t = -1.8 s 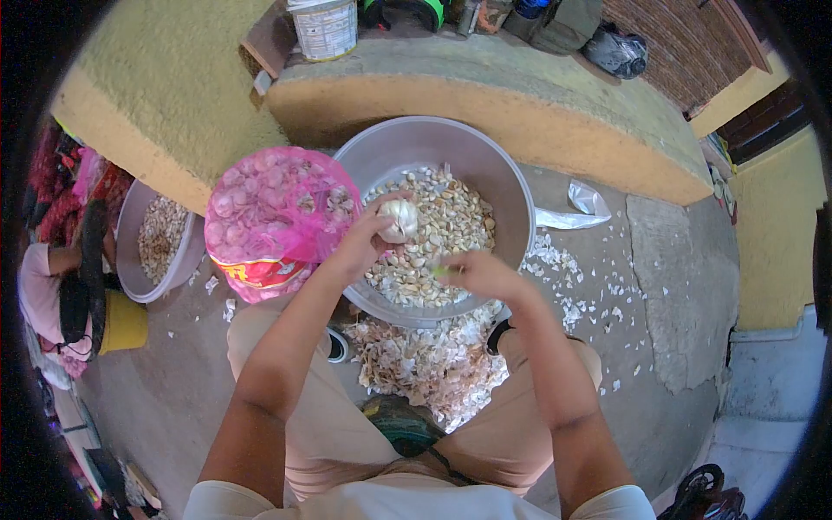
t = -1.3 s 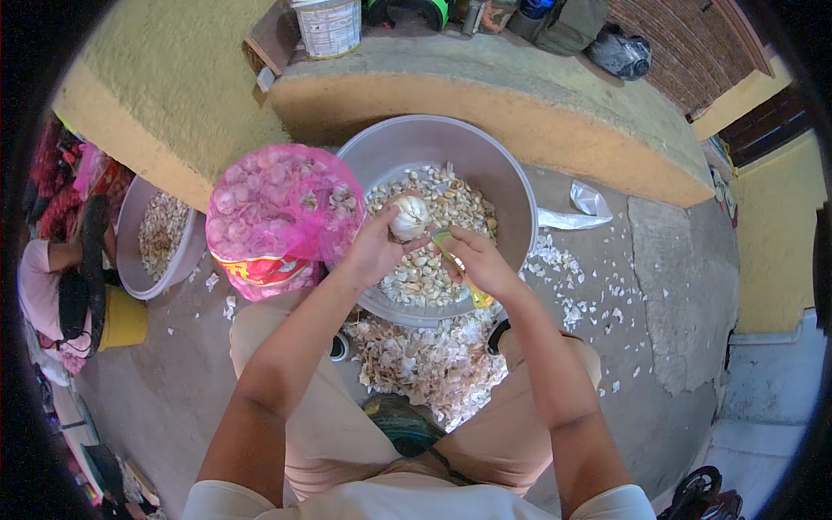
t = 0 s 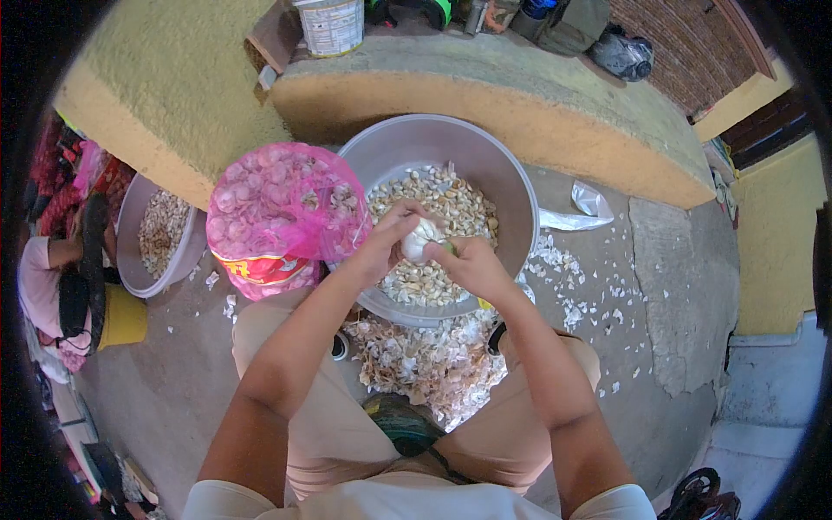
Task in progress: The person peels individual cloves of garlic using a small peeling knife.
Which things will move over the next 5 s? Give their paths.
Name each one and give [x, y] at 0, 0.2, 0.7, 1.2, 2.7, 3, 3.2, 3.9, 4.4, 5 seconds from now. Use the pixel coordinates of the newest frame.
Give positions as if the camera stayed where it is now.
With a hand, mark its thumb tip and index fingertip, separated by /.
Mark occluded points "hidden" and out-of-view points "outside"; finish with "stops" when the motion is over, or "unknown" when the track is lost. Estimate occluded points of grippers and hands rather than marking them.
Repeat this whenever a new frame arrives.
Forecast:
white garlic bulb: [419, 239] [413, 240] [409, 236] [413, 240] [408, 236] [410, 238] [406, 239] [405, 245] [406, 248] [397, 246]
small yellow-green peeling knife: [463, 269] [458, 274] [455, 266] [454, 267] [451, 262] [451, 264] [445, 277] [452, 264] [451, 266] [440, 276]
left hand: [416, 216]/[428, 214] [421, 222]/[426, 226] [401, 207]/[418, 220] [412, 214]/[423, 229] [397, 203]/[417, 219] [400, 207]/[417, 222] [396, 206]/[413, 220] [395, 201]/[421, 228] [399, 207]/[420, 236] [386, 207]/[411, 228]
right hand: [428, 249]/[440, 263] [419, 260]/[431, 270] [422, 252]/[438, 258] [421, 258]/[444, 266] [416, 257]/[427, 248] [418, 259]/[429, 258] [407, 276]/[428, 275] [416, 266]/[433, 248] [415, 264]/[425, 263] [405, 278]/[422, 270]

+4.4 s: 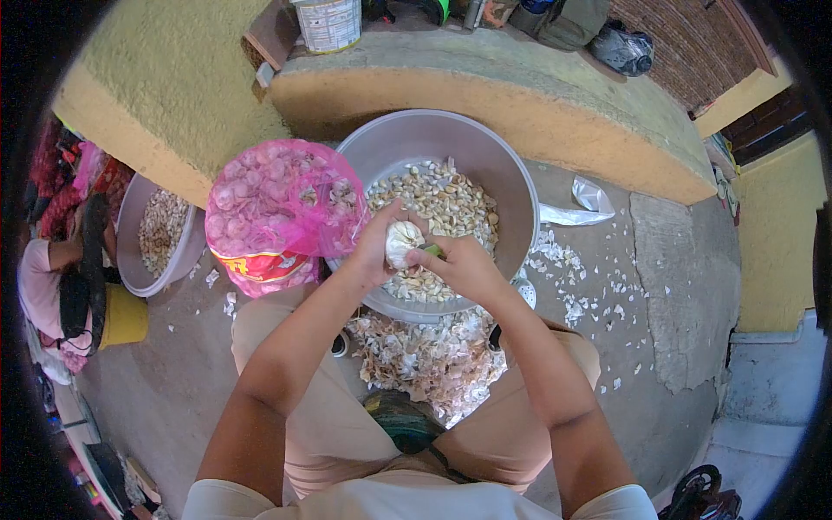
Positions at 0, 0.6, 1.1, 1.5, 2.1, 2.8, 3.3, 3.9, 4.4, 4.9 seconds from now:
white garlic bulb: [404, 243] [395, 241] [385, 229] [397, 236] [399, 240] [388, 232] [397, 245] [397, 252] [394, 251] [388, 241]
small yellow-green peeling knife: [450, 261] [438, 272] [437, 320] [443, 259] [445, 262] [431, 298] [448, 259] [448, 264] [442, 276] [430, 320]
left hand: [397, 202]/[418, 231] [384, 203]/[409, 223] [365, 194]/[396, 211] [384, 196]/[409, 220] [387, 198]/[412, 224] [373, 197]/[402, 214] [389, 204]/[411, 231] [397, 208]/[415, 239] [390, 209]/[410, 235] [380, 198]/[408, 227]
right hand: [414, 259]/[424, 259] [403, 274]/[420, 266] [393, 349]/[414, 334] [411, 260]/[425, 242] [410, 258]/[427, 252] [406, 317]/[419, 301] [415, 267]/[436, 258] [411, 269]/[431, 274] [405, 288]/[428, 283] [410, 349]/[415, 331]

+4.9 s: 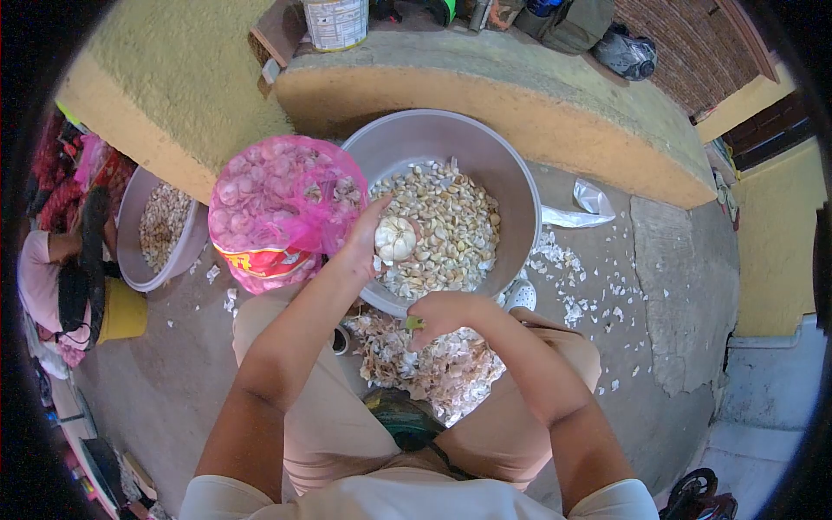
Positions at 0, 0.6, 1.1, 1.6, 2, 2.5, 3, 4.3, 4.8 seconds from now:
small yellow-green peeling knife: [434, 317] [451, 259] [451, 260] [452, 261] [451, 259] [454, 262] [443, 290] [441, 261] [442, 261]
left hand: [387, 195]/[414, 225] [398, 198]/[424, 231] [399, 203]/[423, 235] [402, 204]/[427, 232] [404, 203]/[427, 230] [402, 206]/[426, 232] [394, 197]/[421, 233] [386, 196]/[411, 213] [388, 200]/[408, 213]
right hand: [414, 346]/[418, 328] [421, 272]/[425, 245] [418, 270]/[431, 254] [416, 272]/[433, 256] [419, 271]/[437, 256] [421, 271]/[437, 260] [411, 307]/[435, 300] [413, 250]/[424, 253] [410, 249]/[424, 255]

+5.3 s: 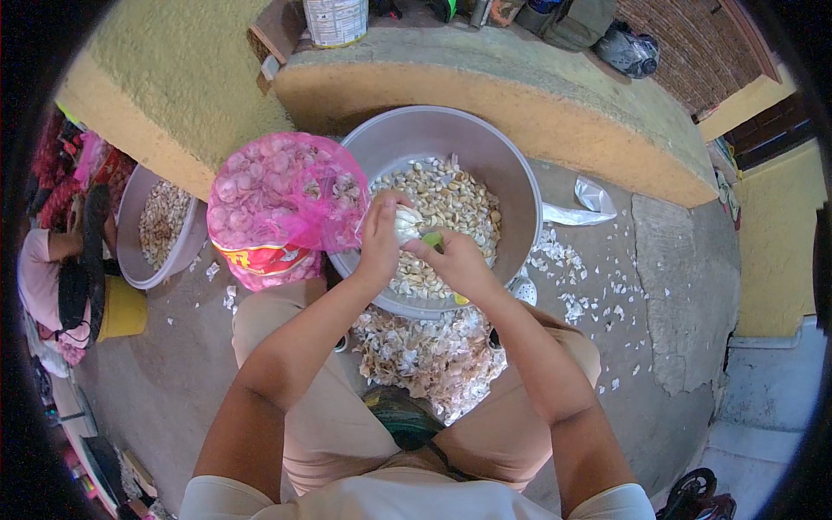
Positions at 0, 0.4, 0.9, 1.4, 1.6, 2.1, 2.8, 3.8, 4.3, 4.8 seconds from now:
white garlic bulb: [406, 225] [406, 225] [407, 221] [407, 221] [408, 221] [409, 221] [398, 212] [424, 222] stops
small yellow-green peeling knife: [442, 259] [440, 260] [446, 254] [445, 256] [445, 257] [445, 256] [440, 282] [455, 251] [436, 284] [458, 264]
left hand: [388, 198]/[406, 211] [386, 198]/[405, 210] [383, 191]/[406, 201] [384, 192]/[407, 200] [385, 193]/[406, 202] [386, 196]/[408, 204] [371, 183]/[402, 192] [413, 212]/[426, 203] [406, 199]/[420, 196] [419, 206]/[426, 201]
right hand: [413, 247]/[421, 251] [407, 249]/[422, 259] [414, 241]/[426, 247] [415, 237]/[424, 252] [415, 239]/[424, 253] [414, 242]/[422, 250] [407, 291]/[430, 287] [424, 242]/[448, 244] [410, 293]/[426, 282] [432, 271]/[428, 262]

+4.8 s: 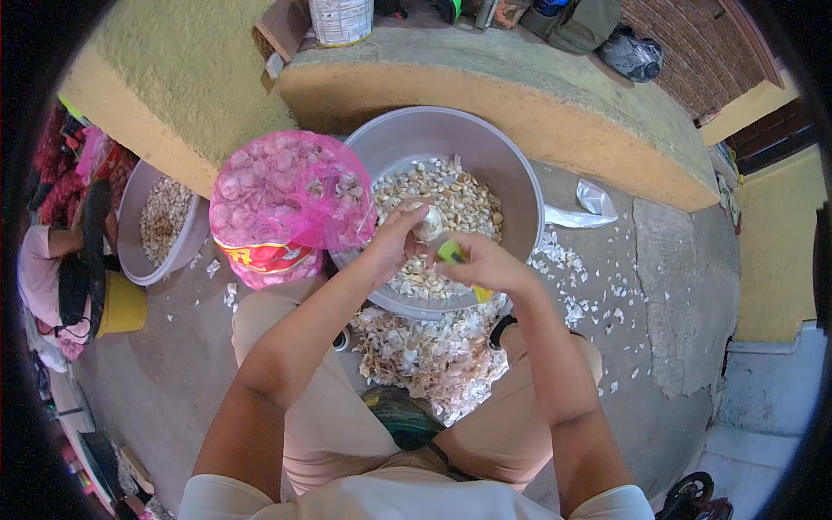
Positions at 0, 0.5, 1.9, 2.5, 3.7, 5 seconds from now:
white garlic bulb: [425, 222] [430, 225] [416, 225] [417, 228] [448, 228] [450, 225]
small yellow-green peeling knife: [462, 265] [468, 248] [461, 253] [455, 253] [456, 277] [459, 272]
left hand: [424, 207]/[430, 201] [443, 225]/[441, 209] [402, 193]/[432, 212] [403, 199]/[426, 231] [430, 237]/[431, 228] [431, 243]/[425, 233]
right hand: [436, 271]/[432, 262] [444, 235]/[449, 225] [437, 230]/[441, 218] [419, 255]/[433, 213] [464, 208]/[438, 227] [470, 201]/[442, 226]

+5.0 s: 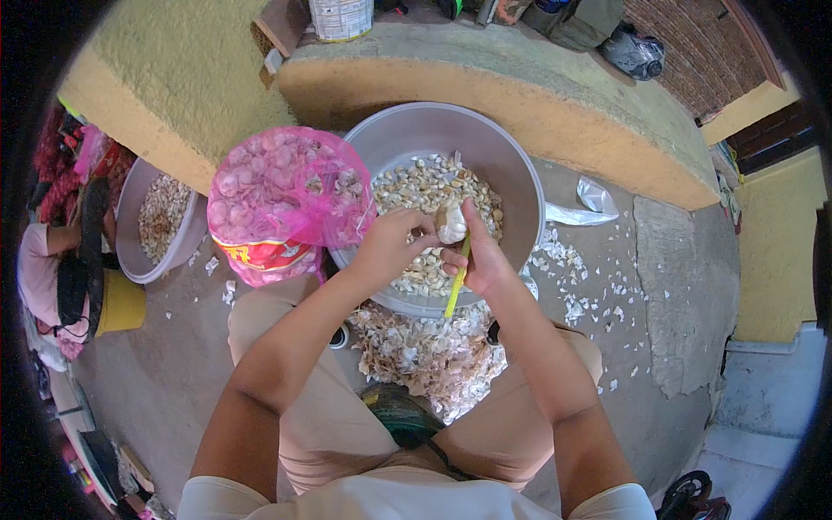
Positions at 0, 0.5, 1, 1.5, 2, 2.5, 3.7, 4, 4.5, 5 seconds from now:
white garlic bulb: [451, 222] [458, 217] [434, 230] [433, 229] [432, 224] [430, 226] [429, 233] [433, 235] [430, 231] [426, 227]
small yellow-green peeling knife: [460, 270] [472, 247] [455, 255] [460, 257] [459, 261] [462, 262] [455, 269] [458, 270] [455, 269] [451, 266]
left hand: [432, 241]/[426, 231] [437, 251]/[434, 247] [439, 234]/[438, 226] [438, 219]/[441, 213] [425, 209]/[430, 203] [429, 213]/[432, 201] [432, 223]/[436, 213] [438, 227]/[442, 217] [444, 229]/[434, 216] [435, 219]/[435, 213]
right hand: [472, 198]/[443, 223] [445, 217]/[459, 215] [420, 252]/[446, 215] [420, 256]/[435, 208] [424, 240]/[432, 210] [434, 235]/[435, 203] [437, 245]/[430, 216] [439, 247]/[433, 216] [434, 238]/[427, 217] [431, 233]/[423, 212]

